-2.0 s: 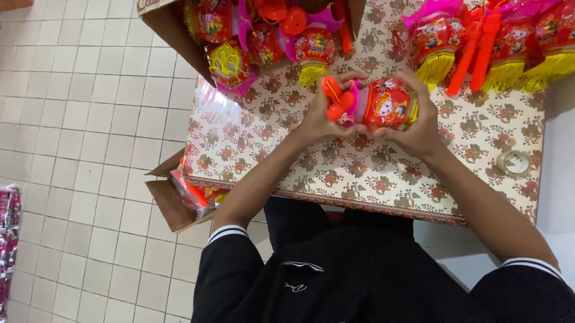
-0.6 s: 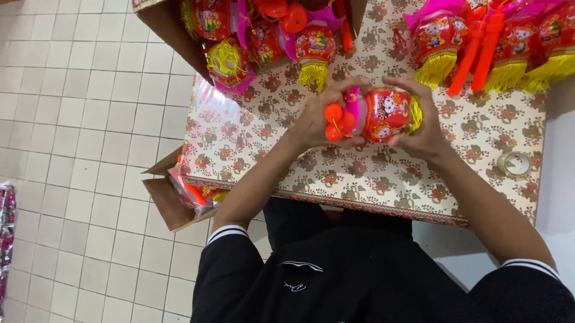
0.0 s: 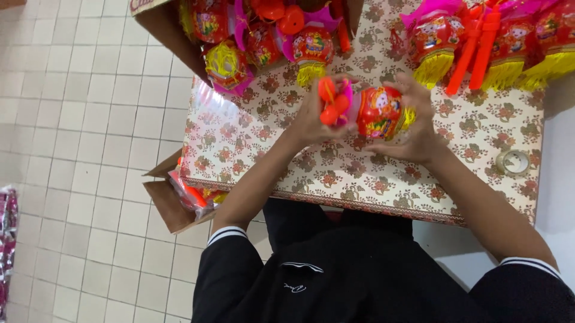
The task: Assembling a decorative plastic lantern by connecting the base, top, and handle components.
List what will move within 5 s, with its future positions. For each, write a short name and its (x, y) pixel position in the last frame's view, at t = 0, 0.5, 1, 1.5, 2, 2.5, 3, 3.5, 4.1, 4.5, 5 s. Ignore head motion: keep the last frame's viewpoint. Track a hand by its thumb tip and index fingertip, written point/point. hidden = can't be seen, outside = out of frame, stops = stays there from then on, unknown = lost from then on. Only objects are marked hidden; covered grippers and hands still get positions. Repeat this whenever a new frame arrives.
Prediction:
red lantern body with yellow tassel: (381, 112) (369, 114) (377, 109) (369, 115) (372, 106) (377, 105) (378, 103) (396, 94) stops
pink lantern top: (347, 102) (340, 105) (345, 102) (338, 102) (329, 93) (316, 87) (331, 93) (359, 129) (366, 116) (365, 113) (369, 109)
orange lantern handle: (332, 101) (328, 84) (331, 103) (321, 88) (308, 80) (284, 64) (307, 66) (348, 101) (341, 85) stops
left hand: (357, 131)/(340, 91) (356, 117)/(338, 85) (361, 134)/(342, 93) (349, 113)/(341, 75) (339, 101)/(326, 72) (325, 86)/(328, 59) (311, 89)/(334, 80) (355, 133)/(368, 118) (356, 111)/(358, 95) (354, 113)/(356, 91) (355, 113)/(352, 88)
right hand: (363, 142)/(403, 96) (360, 134)/(366, 113) (373, 143)/(390, 88) (361, 141)/(377, 106) (363, 130)/(389, 105) (367, 122)/(397, 99) (356, 126)/(373, 88) (379, 131)/(386, 107) (390, 115)/(389, 121) (388, 116)/(386, 119) (397, 108)/(391, 110)

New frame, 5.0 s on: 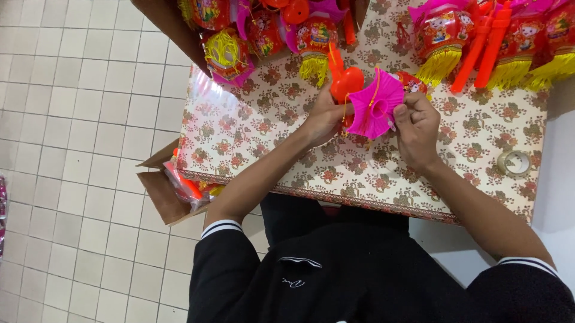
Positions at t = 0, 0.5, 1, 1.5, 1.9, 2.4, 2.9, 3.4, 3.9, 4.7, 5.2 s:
pink lantern top: (375, 104) (366, 95) (376, 103) (379, 109) (380, 110) (380, 114) (379, 109) (363, 86) (381, 112) (384, 114) (383, 108)
orange lantern handle: (343, 78) (335, 71) (346, 77) (346, 81) (349, 82) (352, 86) (348, 82) (327, 66) (349, 87) (343, 100) (346, 103)
left hand: (360, 107)/(358, 81) (353, 100)/(350, 76) (361, 109)/(355, 84) (365, 111)/(360, 86) (365, 111)/(361, 92) (372, 114)/(369, 80) (369, 108)/(363, 85) (348, 89)/(342, 72) (370, 113)/(369, 89) (372, 119)/(374, 104) (371, 110)/(371, 106)
right hand: (404, 103)/(396, 105) (405, 102)/(392, 104) (382, 116)/(385, 105) (382, 120)/(386, 116) (382, 119)/(387, 115) (379, 119)/(390, 121) (378, 117)/(386, 117) (398, 106)/(407, 84) (392, 116)/(392, 111) (380, 118)/(386, 114) (387, 116)/(393, 107)

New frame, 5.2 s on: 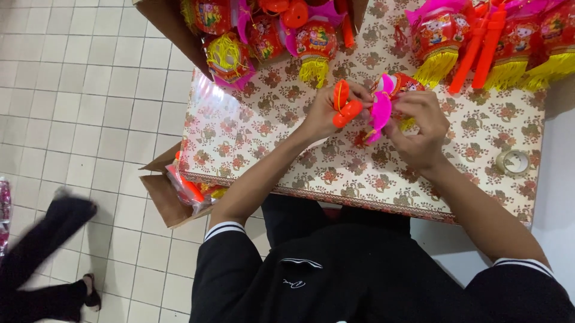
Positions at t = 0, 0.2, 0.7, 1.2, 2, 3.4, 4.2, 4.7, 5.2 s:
red lantern body with yellow tassel: (404, 88) (404, 88) (404, 88) (404, 88) (399, 96) (410, 95) (399, 104) (400, 109) (397, 102)
pink lantern top: (381, 109) (379, 103) (366, 131) (364, 100) (345, 68) (353, 73) (363, 90) (365, 95) (366, 90)
orange lantern handle: (344, 104) (343, 103) (336, 104) (327, 86) (307, 69) (314, 73) (329, 90) (335, 99) (337, 95)
left hand: (369, 111)/(369, 108) (369, 110)/(367, 108) (354, 116)/(339, 124) (341, 97)/(346, 98) (331, 80)/(325, 72) (340, 80)/(340, 75) (356, 100)/(357, 85) (358, 102)/(361, 88) (360, 102)/(362, 87)
right hand: (385, 117)/(390, 108) (387, 117)/(390, 117) (414, 91)/(415, 93) (392, 116)/(396, 105) (377, 120)/(404, 67) (378, 109)/(405, 85) (378, 118)/(393, 91) (376, 123)/(394, 94) (387, 122)/(418, 70)

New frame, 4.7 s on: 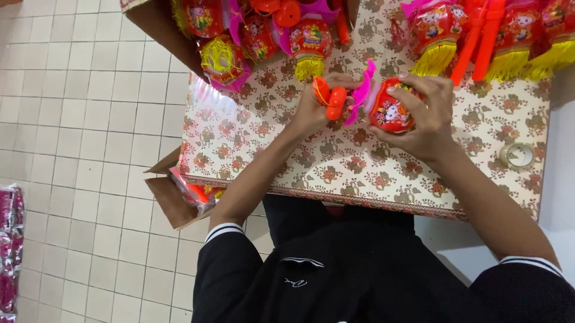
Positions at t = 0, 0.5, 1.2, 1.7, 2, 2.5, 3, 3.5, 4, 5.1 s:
red lantern body with yellow tassel: (394, 106) (392, 100) (391, 88) (391, 96) (387, 103) (384, 94) (388, 94) (386, 103) (384, 85) (382, 96)
pink lantern top: (361, 92) (361, 87) (354, 80) (356, 86) (359, 86) (354, 82) (356, 80) (358, 88) (348, 79) (352, 80)
orange lantern handle: (331, 97) (332, 93) (325, 89) (328, 96) (328, 104) (327, 99) (325, 97) (327, 103) (315, 83) (316, 97)
left hand: (354, 99)/(357, 85) (355, 100)/(357, 84) (347, 89)/(350, 76) (349, 100)/(350, 80) (349, 100)/(354, 85) (346, 94)/(350, 78) (351, 98)/(351, 77) (349, 97)/(353, 83) (340, 80)/(344, 71) (342, 92)/(344, 77)
right hand: (373, 120)/(389, 90) (383, 119)/(413, 64) (378, 117)/(414, 72) (393, 112)/(412, 83) (402, 85)/(395, 87) (373, 122)/(407, 79) (375, 123)/(413, 86) (416, 87)/(398, 97) (384, 112)/(407, 65) (412, 93)/(403, 91)

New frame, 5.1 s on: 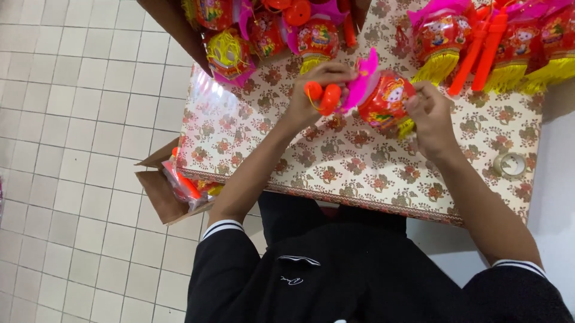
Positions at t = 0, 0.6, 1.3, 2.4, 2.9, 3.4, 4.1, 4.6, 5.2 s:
red lantern body with yellow tassel: (387, 100) (407, 82) (418, 86) (393, 92) (389, 103) (388, 97) (387, 100) (392, 98) (384, 98)
pink lantern top: (360, 82) (372, 66) (375, 77) (354, 88) (357, 90) (355, 82) (353, 89) (357, 87) (351, 88)
orange lantern handle: (323, 96) (319, 71) (324, 67) (320, 81) (326, 87) (325, 79) (327, 74) (323, 87) (325, 67)
left hand: (350, 92)/(352, 77) (330, 96)/(345, 47) (325, 76)/(323, 81) (356, 117)/(352, 58) (357, 119)/(354, 80) (356, 112)/(353, 86) (350, 103)/(347, 101) (359, 116)/(357, 70) (350, 88)/(343, 84)
right hand: (418, 97)/(407, 96) (407, 103)/(435, 65) (422, 102)/(448, 64) (394, 125)/(414, 82) (380, 128)/(398, 90) (379, 137)/(399, 107) (387, 114)/(377, 122) (402, 122)/(407, 69) (382, 119)/(377, 119)

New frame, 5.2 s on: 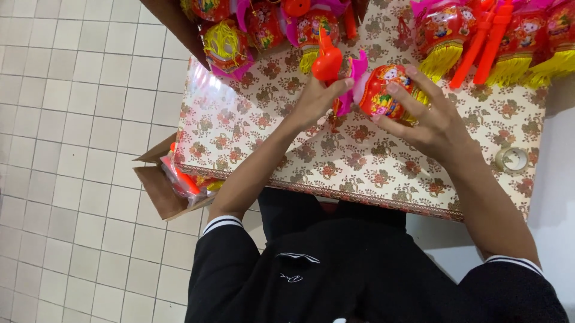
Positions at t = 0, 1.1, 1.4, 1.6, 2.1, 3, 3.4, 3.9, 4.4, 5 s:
red lantern body with yellow tassel: (386, 92) (387, 93) (387, 102) (391, 100) (387, 99) (387, 104) (389, 102) (382, 102) (389, 99) (427, 70)
pink lantern top: (352, 82) (355, 77) (361, 85) (358, 81) (359, 84) (358, 88) (361, 87) (358, 85) (363, 83) (422, 35)
orange lantern handle: (326, 60) (321, 73) (329, 88) (324, 80) (325, 91) (326, 93) (329, 89) (331, 87) (327, 74) (334, 35)
left hand: (351, 81)/(344, 77) (354, 108)/(343, 76) (358, 123)/(341, 79) (356, 110)/(358, 66) (353, 119)/(342, 77) (353, 123)/(353, 66) (355, 122)/(354, 68) (355, 123)/(353, 67) (354, 112)/(328, 39) (319, 54)/(328, 49)
right hand: (384, 114)/(379, 114) (377, 123)/(408, 76) (417, 95)/(391, 100) (409, 107)/(418, 58) (408, 108)/(398, 91) (407, 105)/(392, 88) (401, 96)/(411, 61) (382, 125)/(397, 79) (388, 122)/(401, 77) (434, 79)/(452, 52)

